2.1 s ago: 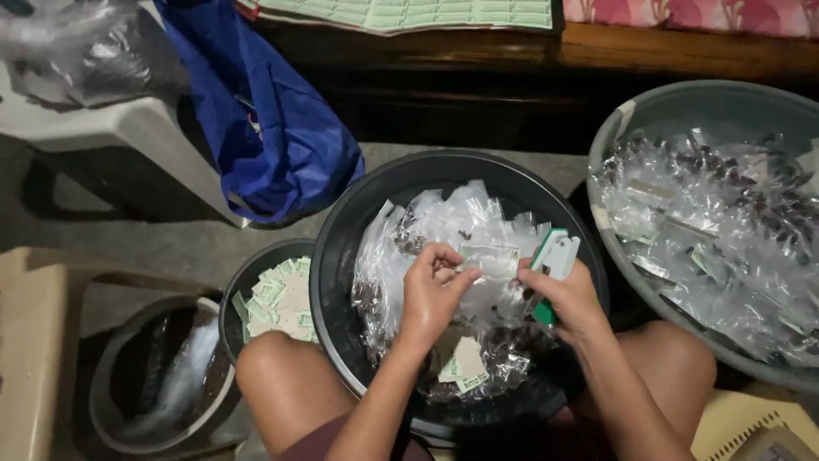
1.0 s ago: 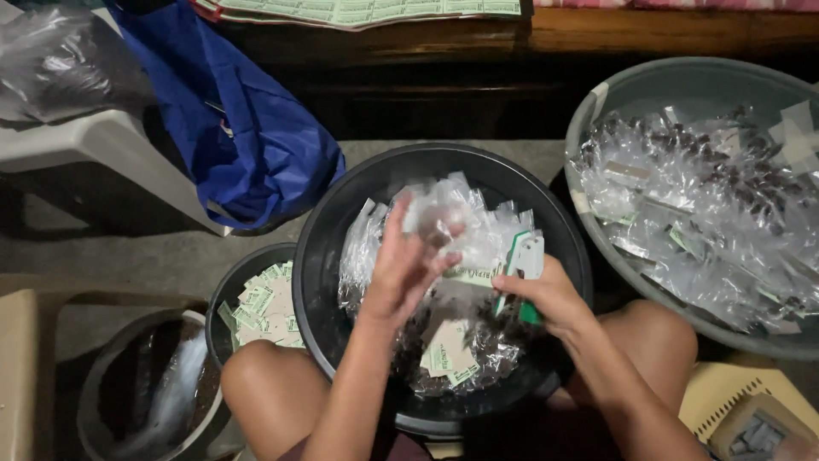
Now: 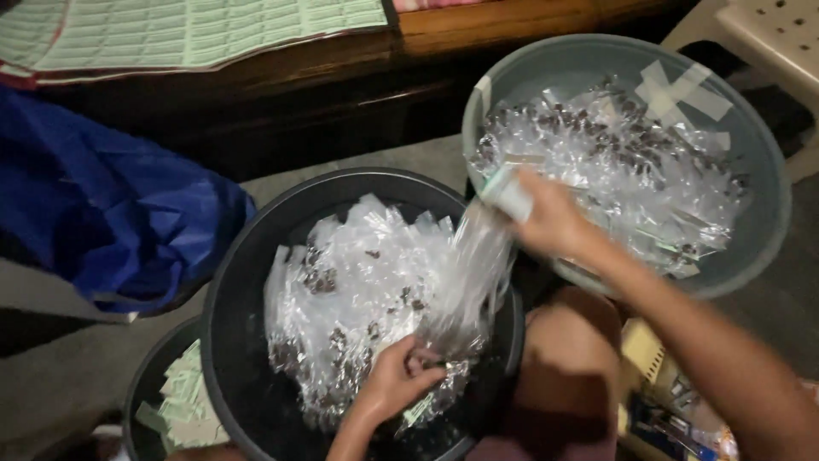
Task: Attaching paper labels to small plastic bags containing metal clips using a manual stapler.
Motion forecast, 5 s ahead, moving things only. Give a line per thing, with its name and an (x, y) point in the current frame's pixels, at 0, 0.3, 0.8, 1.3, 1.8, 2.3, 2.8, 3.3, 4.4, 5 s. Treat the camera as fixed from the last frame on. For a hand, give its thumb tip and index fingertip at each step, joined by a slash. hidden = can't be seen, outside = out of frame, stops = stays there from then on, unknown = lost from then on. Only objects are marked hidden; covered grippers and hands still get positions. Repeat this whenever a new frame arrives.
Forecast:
green and white stapler: (505, 192) (659, 11) (611, 186) (550, 229) (476, 282) (448, 297) (485, 262) (434, 270) (449, 266) (425, 262)
labeled bunch of clear plastic packets: (471, 279) (604, 59) (590, 172) hidden hidden hidden hidden hidden hidden hidden
labeled bunch of clear plastic packets: hidden hidden hidden hidden (381, 362) (403, 306) (443, 265) (388, 282) (377, 316) (411, 333)
left hand: (442, 371)/(423, 367) (396, 377)/(398, 356) (349, 394)/(344, 382) (383, 373)/(370, 358) (371, 366)/(368, 363) (407, 339)/(402, 326) (362, 303)/(359, 305) (334, 264)/(330, 267) (387, 317)/(373, 297) (418, 336)/(406, 324)
right hand: (495, 219)/(498, 190) (668, 39)/(668, 7) (618, 198)/(631, 183) (579, 199)/(580, 205) (458, 308)/(467, 287) (427, 322)/(442, 299) (450, 278)/(472, 264) (403, 297)/(419, 269) (407, 266)/(422, 264) (406, 262)/(421, 281)

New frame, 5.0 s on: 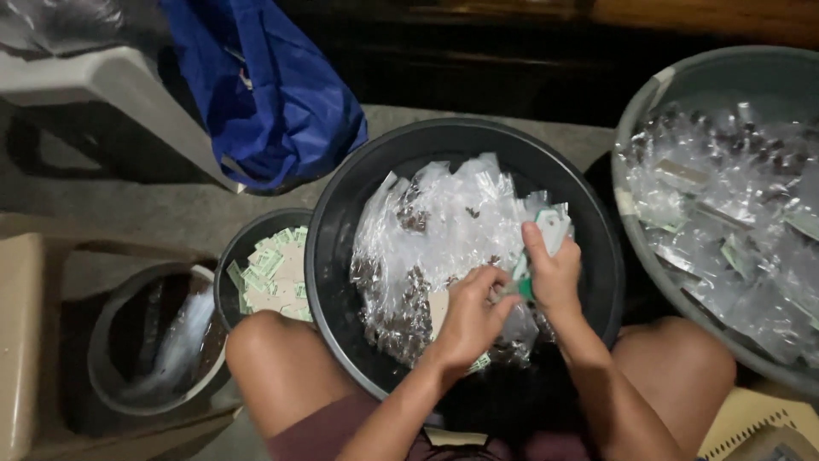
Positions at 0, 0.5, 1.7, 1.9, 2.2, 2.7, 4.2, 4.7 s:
green and white stapler: (548, 236) (586, 249) (554, 220) (576, 228) (599, 230) (567, 220) (589, 247) (541, 219)
labeled bunch of clear plastic packets: (509, 297) (531, 259) (499, 230) (502, 230) (521, 262) (505, 272) (537, 242) (489, 228)
left hand: (519, 302)/(512, 286) (494, 235)/(500, 222) (491, 249)/(478, 240) (508, 244)/(479, 195) (523, 272)/(527, 248) (510, 278)/(507, 260) (446, 203)/(436, 205) (501, 254)/(483, 242)
right hand: (529, 228)/(533, 253) (547, 258)/(561, 252) (520, 222)/(538, 216) (536, 233)/(549, 222) (544, 243)/(564, 236) (543, 212)/(545, 226) (550, 262)/(573, 246) (505, 230)/(521, 216)

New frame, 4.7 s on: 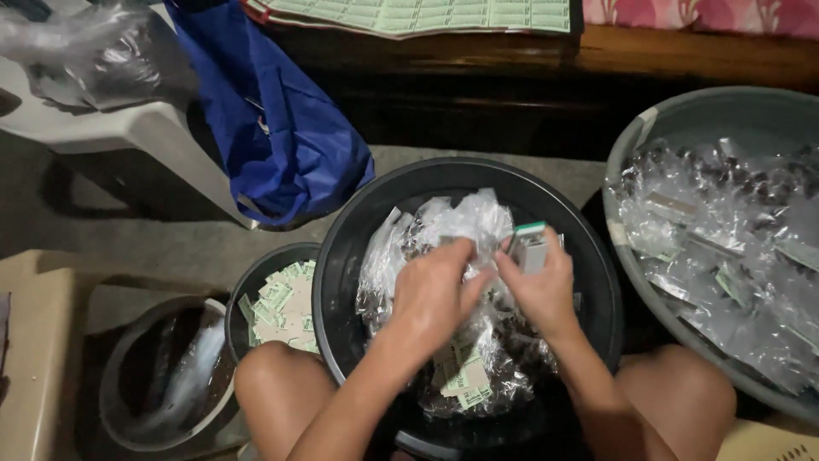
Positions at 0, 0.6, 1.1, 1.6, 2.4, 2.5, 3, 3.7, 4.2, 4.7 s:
green and white stapler: (530, 247) (570, 267) (561, 276) (584, 258) (550, 240) (550, 239) (538, 248) (571, 256) (550, 286) (514, 307)
labeled bunch of clear plastic packets: (481, 256) (495, 280) (500, 304) (487, 299) (489, 302) (492, 302) (493, 313) (497, 318) (495, 304) (489, 303)
left hand: (492, 280)/(475, 269) (515, 293)/(514, 250) (502, 306)/(511, 301) (492, 300)/(481, 277) (483, 306)/(470, 297) (490, 307)/(476, 297) (488, 314)/(473, 303) (485, 318)/(469, 299) (487, 298)/(465, 282) (492, 324)/(480, 279)
right hand: (497, 258)/(511, 244) (521, 282)/(544, 265) (514, 292)/(536, 275) (539, 242)/(547, 251) (525, 229)/(533, 244) (520, 232)/(528, 246) (513, 243)/(521, 252) (521, 262)/(544, 259) (510, 299)/(525, 289) (497, 316)/(508, 297)

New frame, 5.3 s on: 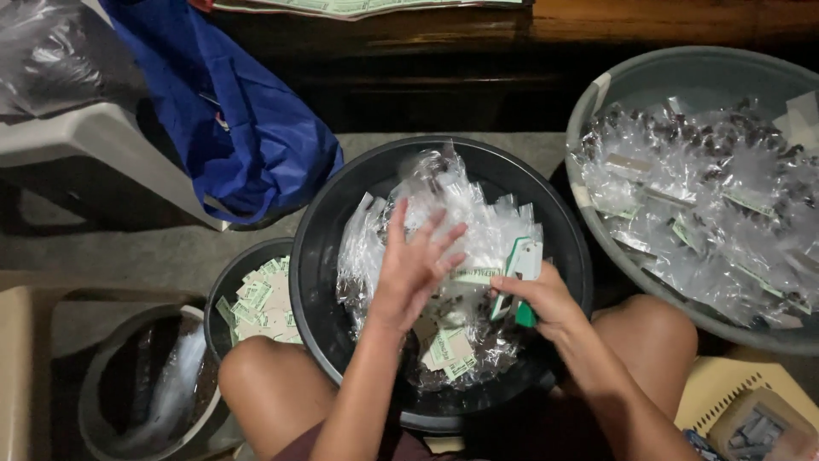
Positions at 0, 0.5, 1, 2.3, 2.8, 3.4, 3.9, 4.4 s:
green and white stapler: (521, 266) (518, 272) (649, 202) (684, 240) (510, 300) (504, 270) (515, 257) (512, 240)
labeled bunch of clear plastic packets: (461, 243) (486, 304) (573, 272) hidden hidden hidden hidden hidden
labeled bunch of clear plastic packets: hidden hidden hidden hidden (427, 331) (469, 285) (479, 271) (461, 244)
left hand: (445, 262)/(405, 201) (500, 306)/(499, 285) (505, 352)/(505, 323) (424, 323)/(405, 307) (420, 315)/(417, 311) (360, 246)/(349, 227) (365, 237)/(361, 230) (405, 203)/(393, 192)
right hand: (486, 282)/(498, 269) (510, 291)/(517, 263) (635, 223)/(645, 203) (631, 251)/(664, 228) (494, 323)/(502, 296) (486, 282)/(495, 274) (496, 268)/(509, 268) (474, 253)/(494, 242)

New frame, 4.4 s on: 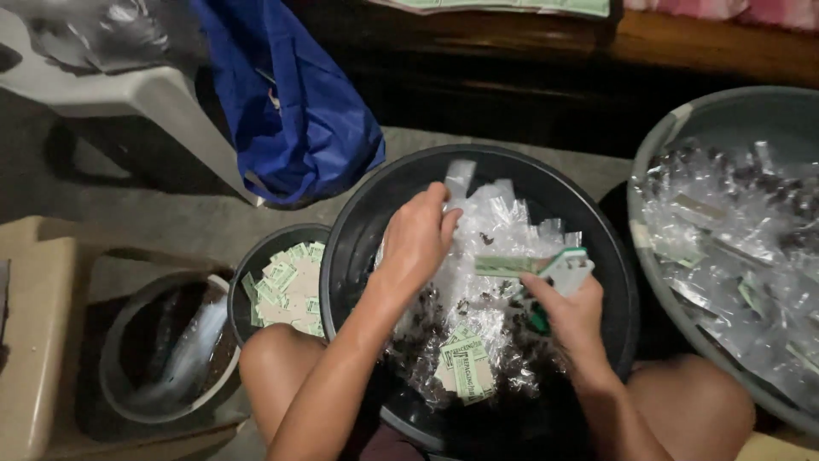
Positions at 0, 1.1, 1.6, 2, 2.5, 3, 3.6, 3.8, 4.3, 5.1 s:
green and white stapler: (563, 273) (572, 289) (595, 266) (558, 250) (582, 270) (585, 277) (582, 273) (573, 263) (591, 219) (615, 263)
labeled bunch of clear plastic packets: (507, 266) (515, 290) (517, 297) (521, 302) (527, 299) (532, 288) (527, 282) (519, 274) (516, 236) (533, 293)
left hand: (458, 218)/(447, 204) (506, 297)/(511, 286) (502, 311)/(503, 302) (519, 310)/(514, 300) (521, 314)/(512, 299) (394, 235)/(394, 229) (415, 222)/(415, 221) (430, 207)/(428, 209) (511, 293)/(506, 277) (529, 290)/(538, 271)
right hand: (520, 279)/(542, 271) (532, 290)/(548, 284) (578, 247)/(578, 249) (544, 244)/(545, 249) (541, 281)/(556, 272) (555, 279)/(566, 271) (550, 275)/(561, 269) (540, 265)/(557, 256) (540, 225)/(565, 213) (555, 270)/(576, 262)

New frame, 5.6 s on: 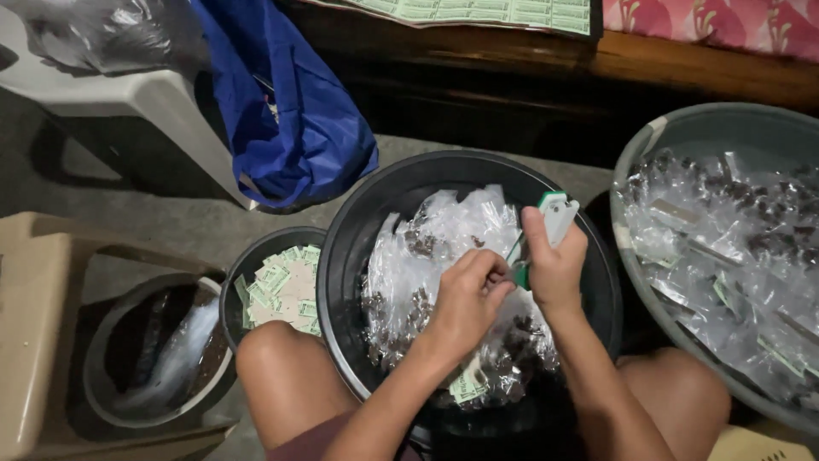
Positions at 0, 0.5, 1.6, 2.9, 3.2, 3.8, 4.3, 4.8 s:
green and white stapler: (549, 223) (563, 284) (582, 285) (579, 253) (585, 268) (559, 274) (548, 233) (540, 239)
labeled bunch of clear plastic packets: (507, 282) (516, 309) (526, 290) (517, 262) (524, 297) (494, 298) (500, 313) (498, 307)
left hand: (516, 289)/(509, 275) (509, 298)/(514, 288) (400, 263)/(377, 254) (533, 264)/(534, 215) (528, 272)/(553, 271) (505, 297)/(488, 271) (519, 304)/(505, 285) (510, 306)/(501, 297)
right hand: (531, 219)/(535, 239) (537, 293)/(547, 276) (553, 289)/(572, 284) (529, 268)/(556, 242) (531, 282)/(555, 260) (518, 286)/(536, 276) (529, 225)/(531, 241) (519, 232)/(526, 248)

